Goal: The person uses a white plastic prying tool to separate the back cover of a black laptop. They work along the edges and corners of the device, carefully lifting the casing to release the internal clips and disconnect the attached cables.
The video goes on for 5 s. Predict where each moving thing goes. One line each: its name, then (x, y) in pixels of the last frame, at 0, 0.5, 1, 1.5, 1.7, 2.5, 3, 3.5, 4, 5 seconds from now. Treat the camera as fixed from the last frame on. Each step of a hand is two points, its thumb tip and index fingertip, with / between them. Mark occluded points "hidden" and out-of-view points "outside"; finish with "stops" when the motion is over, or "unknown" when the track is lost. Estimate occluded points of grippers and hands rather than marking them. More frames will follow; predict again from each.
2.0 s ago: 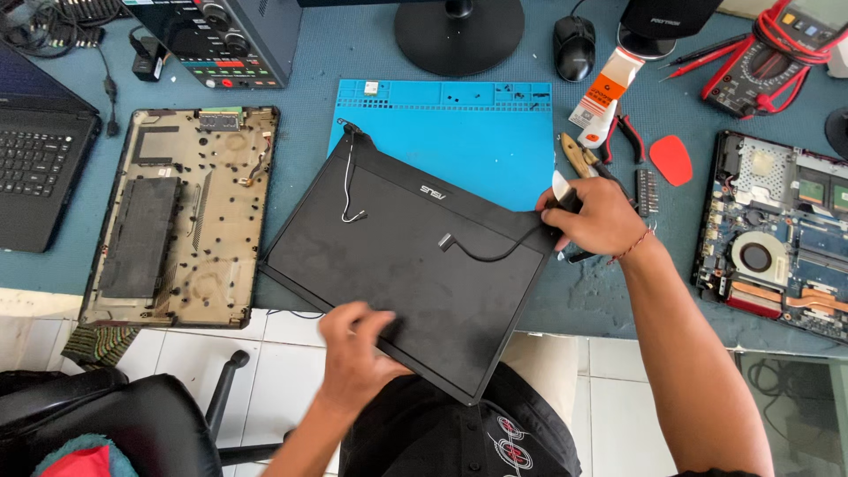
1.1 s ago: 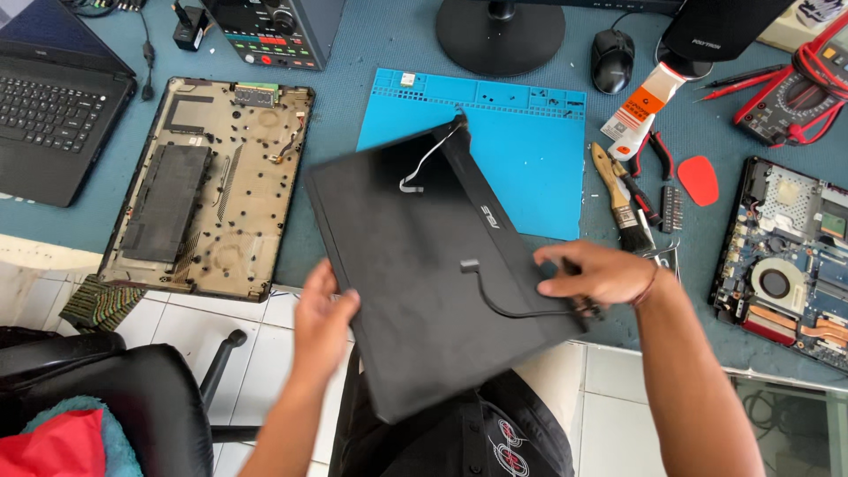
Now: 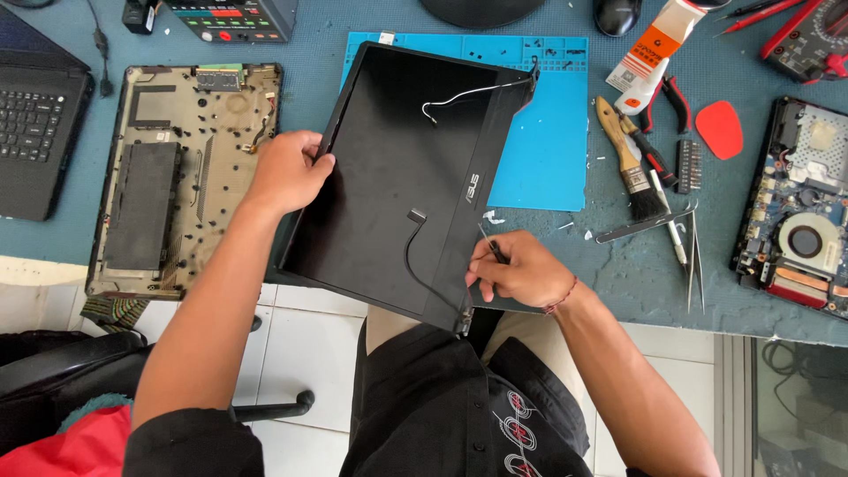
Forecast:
black ASUS laptop display assembly: (405, 186) (412, 181) (415, 181) (418, 181) (424, 179) (420, 175) stops
black-handled prying knife: (497, 250) (479, 266) (488, 264) (479, 254) (492, 249) (493, 278) (480, 281) (469, 293) (473, 294) (463, 310)
left hand: (332, 162)/(324, 146) (341, 141)/(333, 131) (341, 142)/(333, 132) (341, 144)/(331, 131) (355, 154)/(332, 123) (455, 266)/(444, 232) (450, 249)/(444, 235) (453, 252)/(444, 237) (431, 332)/(448, 305) (438, 341)/(422, 313)
right hand: (477, 267)/(473, 268) (454, 273)/(453, 281) (459, 273)/(457, 274) (465, 272)/(470, 283) (472, 263)/(473, 272) (487, 279)/(485, 266) (473, 276)/(475, 275) (464, 292)/(467, 290) (464, 290)/(466, 287) (461, 306)/(455, 297)

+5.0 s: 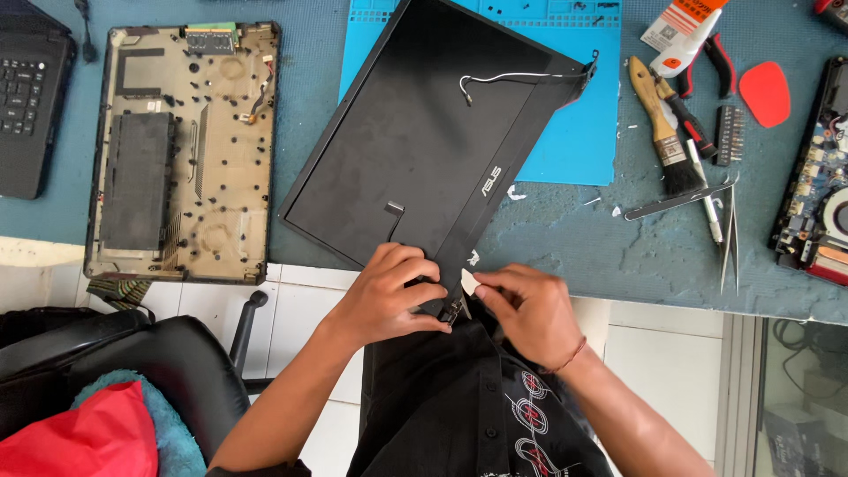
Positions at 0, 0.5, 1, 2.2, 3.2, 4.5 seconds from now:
black-handled prying knife: (484, 293) (482, 296) (468, 307) (465, 314) (507, 296) (495, 275)
left hand: (457, 326)/(440, 297) (457, 325)/(444, 297) (451, 337)/(444, 288) (435, 322)/(448, 289) (441, 320)/(452, 287) (449, 333)/(466, 256)
right hand: (481, 289)/(474, 279) (476, 293)/(468, 285) (462, 309)/(457, 299) (468, 310)/(456, 312) (505, 286)/(499, 301) (501, 286)/(478, 286)

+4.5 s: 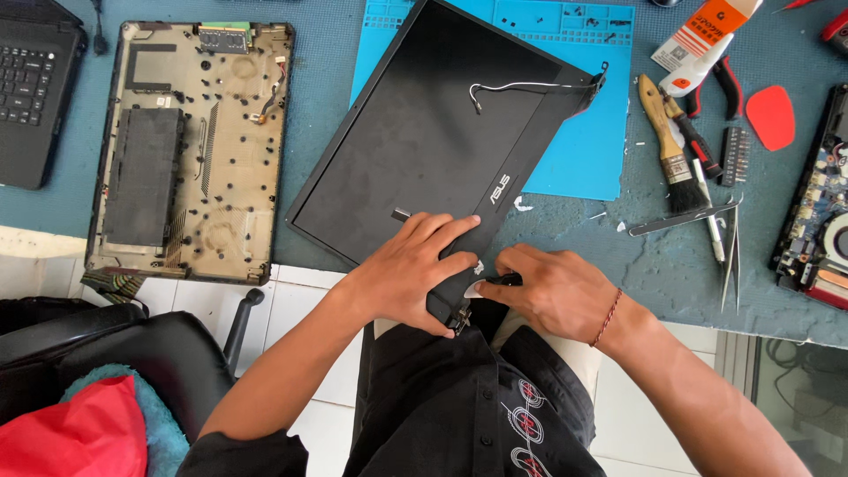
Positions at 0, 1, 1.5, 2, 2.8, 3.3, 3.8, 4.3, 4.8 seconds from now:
black ASUS laptop display assembly: (443, 154) (435, 160) (432, 160) (429, 158) (425, 156) stops
black-handled prying knife: (501, 282) (507, 283) (498, 289) (493, 288) (522, 272) (468, 223) (475, 237) (468, 258) (460, 263)
left hand: (452, 338)/(473, 261) (435, 321)/(419, 308) (439, 323)/(427, 309) (438, 319)/(427, 311) (445, 288)/(429, 283) (447, 293)/(436, 277) (402, 302)/(405, 305) (395, 293)/(403, 298) (374, 297)/(378, 279)
right hand: (506, 293)/(483, 292) (499, 295)/(484, 295) (497, 296)/(475, 298) (491, 291)/(483, 297) (509, 275)/(495, 266) (482, 233)/(461, 233) (475, 292)/(454, 241) (476, 274)/(448, 250) (473, 271)/(439, 253)

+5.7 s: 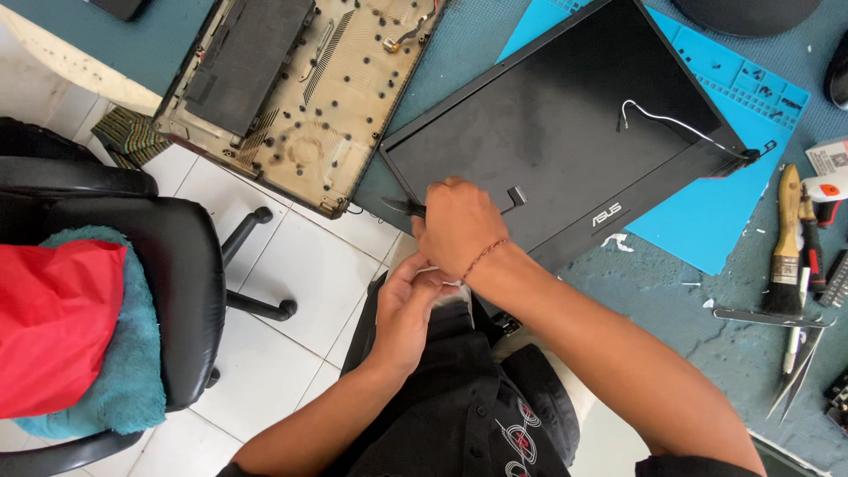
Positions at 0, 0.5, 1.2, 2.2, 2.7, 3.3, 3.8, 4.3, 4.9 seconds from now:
black-handled prying knife: (417, 209) (431, 195) (509, 239) (499, 266) (496, 266) (485, 259) (495, 260) (503, 243) (507, 244)
left hand: (441, 279)/(440, 247) (438, 272)/(443, 245) (446, 280)/(452, 259) (473, 295)/(458, 268) (468, 280)/(460, 270) (461, 268)/(459, 273) stops
right hand: (425, 227)/(441, 215) (425, 217)/(439, 218) (508, 239)/(505, 238) (493, 268)/(500, 260) (485, 268)/(495, 260) (487, 282)/(492, 269) (494, 277)/(496, 268) (499, 263)/(512, 268) (491, 256)/(499, 259)

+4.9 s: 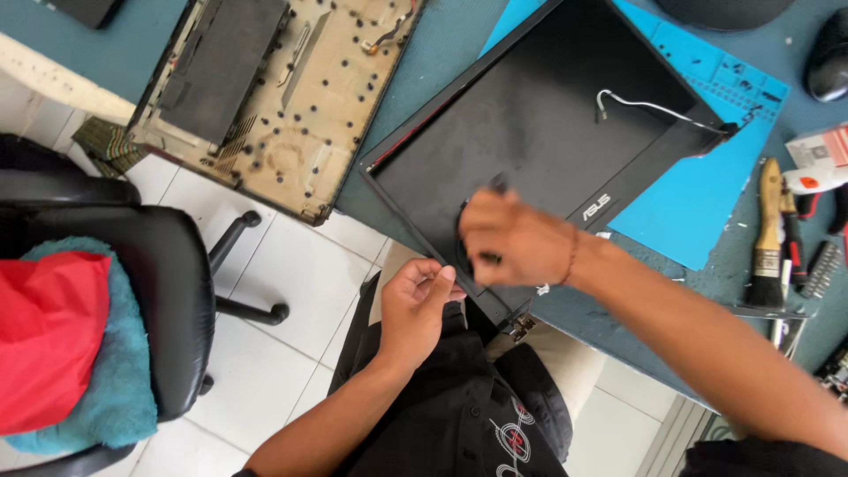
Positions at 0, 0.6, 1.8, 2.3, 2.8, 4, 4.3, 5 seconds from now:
black ASUS laptop display assembly: (541, 154) (538, 156) (544, 180) (467, 135) (519, 102) (479, 182) (480, 177) (497, 173)
black-handled prying knife: (490, 245) (672, 233) (691, 262) stops
left hand: (447, 271)/(447, 274) (449, 279)/(447, 273) (429, 278)/(448, 294) (342, 268)/(371, 284) (481, 258)/(452, 205) (559, 343)/(548, 357) (560, 345)/(541, 321) (581, 347)/(548, 296)
right hand: (475, 257)/(482, 260) (661, 234)/(670, 215) (586, 254)/(596, 239) (530, 236)/(546, 223) (615, 185)/(607, 159) (591, 239)/(589, 204) (585, 355)/(586, 334) (631, 330)/(627, 315)

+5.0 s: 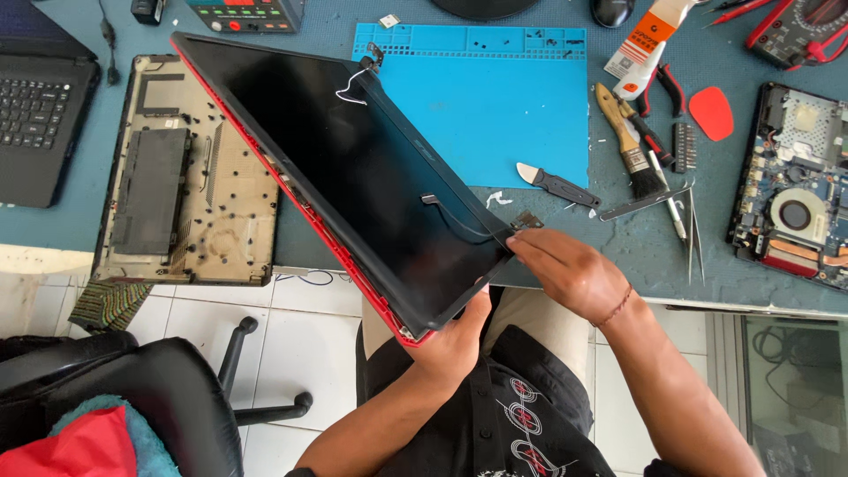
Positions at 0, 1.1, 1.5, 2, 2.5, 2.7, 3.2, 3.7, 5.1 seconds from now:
black ASUS laptop display assembly: (350, 180) (346, 193) (337, 207) stops
left hand: (477, 282)/(418, 250) (481, 283)/(456, 265) (425, 305)/(373, 294) (389, 304)/(376, 314) (385, 315)/(360, 309) (382, 313)/(360, 311) (377, 316)/(363, 325) (375, 319)/(340, 306) (397, 317)/(388, 326)
right hand: (521, 256)/(511, 245) (508, 260)/(511, 257) (513, 270)/(523, 229) (496, 273)/(499, 259) (495, 269)/(498, 247) (490, 273)/(491, 250) (492, 279)/(491, 256) (492, 278)/(493, 258) (490, 275)/(503, 282)

